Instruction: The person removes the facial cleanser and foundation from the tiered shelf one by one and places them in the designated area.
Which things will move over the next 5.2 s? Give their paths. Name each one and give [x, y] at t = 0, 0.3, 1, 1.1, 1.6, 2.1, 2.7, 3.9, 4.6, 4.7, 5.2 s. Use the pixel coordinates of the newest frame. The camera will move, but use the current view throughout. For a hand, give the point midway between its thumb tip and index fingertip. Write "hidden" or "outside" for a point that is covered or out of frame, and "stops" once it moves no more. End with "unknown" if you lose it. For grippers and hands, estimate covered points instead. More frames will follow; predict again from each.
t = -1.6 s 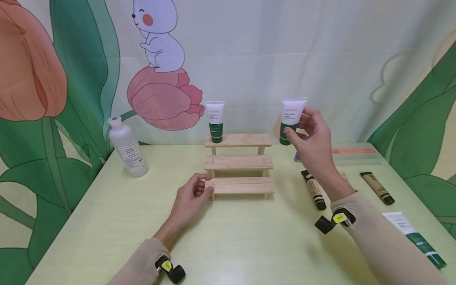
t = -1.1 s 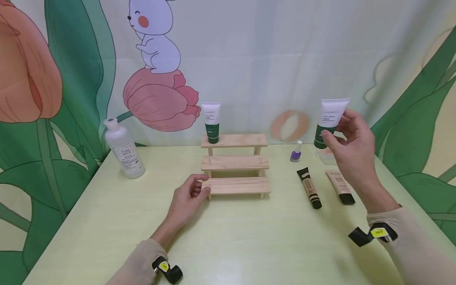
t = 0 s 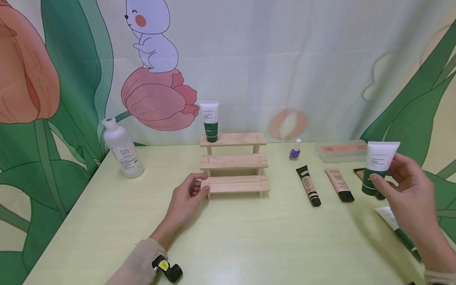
white and green facial cleanser tube: [378, 167] [380, 188] [376, 216] [376, 220] [367, 227] [368, 230] [357, 225] stops
right hand: [364, 164] [366, 182] [361, 207] [361, 209] [353, 215] [354, 212] [362, 184] [264, 124] [221, 119] [218, 119] [212, 121]

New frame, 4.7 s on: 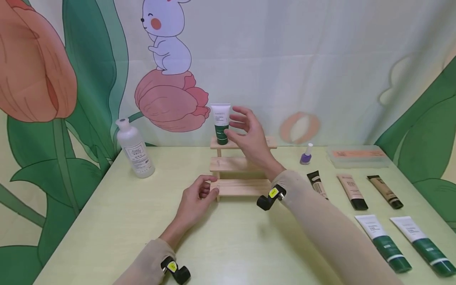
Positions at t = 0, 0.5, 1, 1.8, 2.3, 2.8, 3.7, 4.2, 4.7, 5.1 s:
white and green facial cleanser tube: [221, 124] [222, 124] [227, 121] [268, 124] [305, 129] [344, 144] [360, 178] [357, 189] [348, 213] [342, 229]
right hand: [229, 121] [223, 123] [228, 120] [267, 124] [301, 129] [335, 141] [350, 170] [347, 179] [340, 196] [331, 209]

